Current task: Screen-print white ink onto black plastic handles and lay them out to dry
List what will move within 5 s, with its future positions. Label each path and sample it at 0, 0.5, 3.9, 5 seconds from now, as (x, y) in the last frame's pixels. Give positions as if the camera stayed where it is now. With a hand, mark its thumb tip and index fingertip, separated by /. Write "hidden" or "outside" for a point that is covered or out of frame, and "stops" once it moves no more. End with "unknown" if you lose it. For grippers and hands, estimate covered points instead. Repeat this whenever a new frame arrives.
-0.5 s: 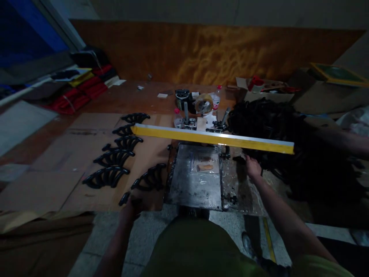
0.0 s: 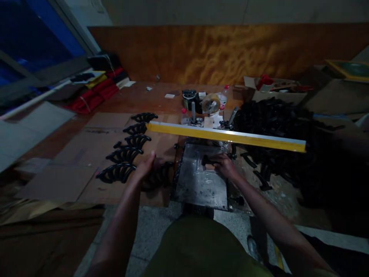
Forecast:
aluminium screen-printing frame with green mesh: (219, 135) (208, 174) (215, 132) (215, 132)
curved black plastic handle: (210, 162) hidden (129, 188) (134, 190)
bunch of black plastic handles: (159, 176) (159, 176) (144, 174) (147, 168)
right hand: (216, 164)/(211, 160) (233, 150)/(230, 145) (157, 177)/(158, 172) (163, 172)/(161, 170)

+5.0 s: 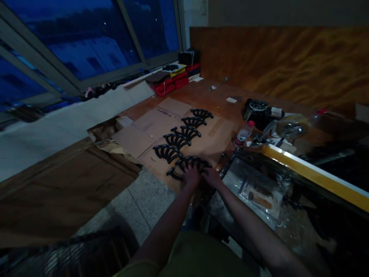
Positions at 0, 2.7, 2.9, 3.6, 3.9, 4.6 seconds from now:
aluminium screen-printing frame with green mesh: (306, 168) (306, 168) (306, 168) (284, 215) (255, 209) hidden
small wooden squeegee: hidden (328, 176) (328, 176) (328, 176) (328, 176) (285, 210)
curved black plastic handle: (174, 175) (207, 164) (208, 165) stops
curved black plastic handle: hidden (289, 204) (264, 193) hidden hidden hidden
bunch of black plastic handles: (193, 164) (225, 123) stops
left hand: (201, 173)/(196, 167) (206, 170)/(206, 165) (210, 169)/(210, 165) (239, 161)/(242, 167) (227, 183)/(228, 173) unknown
right hand: (203, 174)/(201, 170) (298, 205)/(294, 207) (274, 195)/(273, 198) unknown

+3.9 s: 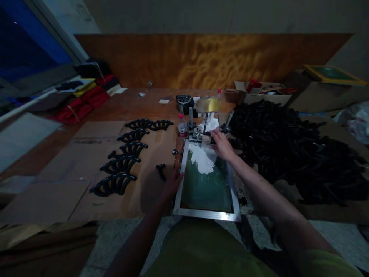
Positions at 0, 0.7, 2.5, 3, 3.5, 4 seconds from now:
aluminium screen-printing frame with green mesh: (206, 178) hidden (223, 146) (223, 146) (214, 172) (206, 180)
small wooden squeegee: (206, 139) (208, 167) (208, 130) (208, 130) (208, 130) (211, 148)
right hand: (213, 146)/(211, 135) (214, 170)/(209, 170) (245, 160)/(243, 157) (213, 167)/(207, 164) (236, 153)/(230, 150) (213, 151)/(212, 150)

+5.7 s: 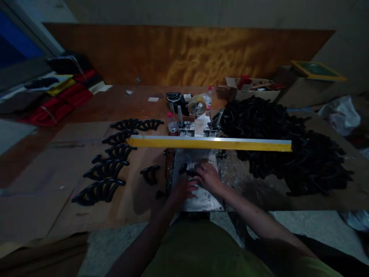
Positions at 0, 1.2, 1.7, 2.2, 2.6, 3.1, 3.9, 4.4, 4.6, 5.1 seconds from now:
aluminium screen-printing frame with green mesh: (206, 142) (214, 141) (198, 178) (199, 179) (200, 179) (215, 149) (218, 138) (218, 138) (215, 136) (200, 179)
small wooden squeegee: (199, 127) (199, 127) (197, 140) (198, 166) (197, 166) (195, 129) stops
curved black plastic handle: (188, 171) hidden (137, 180) stops
curved black plastic handle: hidden (199, 165) hidden hidden hidden (199, 165) (127, 190) (128, 188) (129, 187) (130, 185)
curved black plastic handle: hidden hidden hidden hidden hidden hidden (241, 161) (202, 164) (199, 164) hidden
left hand: (185, 172)/(192, 175) (157, 136)/(168, 145) (173, 175)/(172, 167) (174, 175)/(174, 170) (173, 175)/(173, 169) (157, 139)/(169, 140) (141, 184)/(142, 187) (145, 157)/(150, 162) (153, 135)/(167, 142) (173, 179)/(171, 170)
right hand: (195, 179)/(194, 174) (207, 168)/(200, 164) (203, 145)/(200, 137) (206, 168)/(201, 168) (202, 166)/(198, 164) (221, 145)/(222, 141) (243, 164)/(245, 160) (206, 168)/(200, 165) (201, 168)/(196, 163) (205, 147)/(202, 134)

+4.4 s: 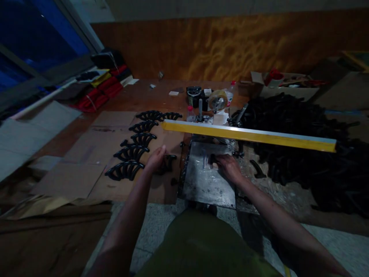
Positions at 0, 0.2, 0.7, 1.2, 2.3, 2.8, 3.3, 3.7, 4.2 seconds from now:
aluminium screen-printing frame with green mesh: (236, 134) (233, 133) (213, 174) (212, 174) (230, 137) (233, 135) stops
small wooden squeegee: (218, 120) (218, 120) (218, 120) (213, 161) (215, 122) stops
curved black plastic handle: (217, 159) (214, 159) hidden hidden (216, 159) (190, 164) (165, 170) (146, 174) (144, 173)
curved black plastic handle: (257, 168) (257, 168) (257, 168) (257, 168) (257, 168) (241, 156) (240, 156) (214, 158) (217, 160)
left hand: (165, 145)/(168, 151) (176, 124)/(186, 133) (188, 169)/(187, 161) (187, 170)/(188, 164) (182, 129)/(188, 128) (166, 172)/(174, 178) unknown
right hand: (220, 164)/(215, 160) (215, 163)/(211, 158) (222, 142)/(220, 129) (221, 164)/(216, 163) (227, 158)/(225, 153) (239, 169)/(232, 167) (246, 165)/(240, 160) (217, 163)/(212, 160) (164, 168)/(163, 166)

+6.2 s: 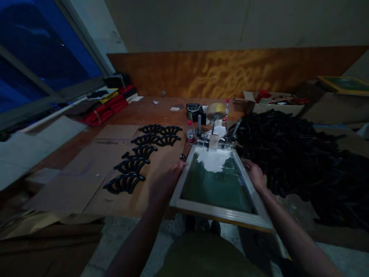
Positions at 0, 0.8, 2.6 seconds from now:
aluminium screen-printing frame with green mesh: (217, 183) hidden (209, 156)
small wooden squeegee: (213, 142) (212, 172) (213, 138)

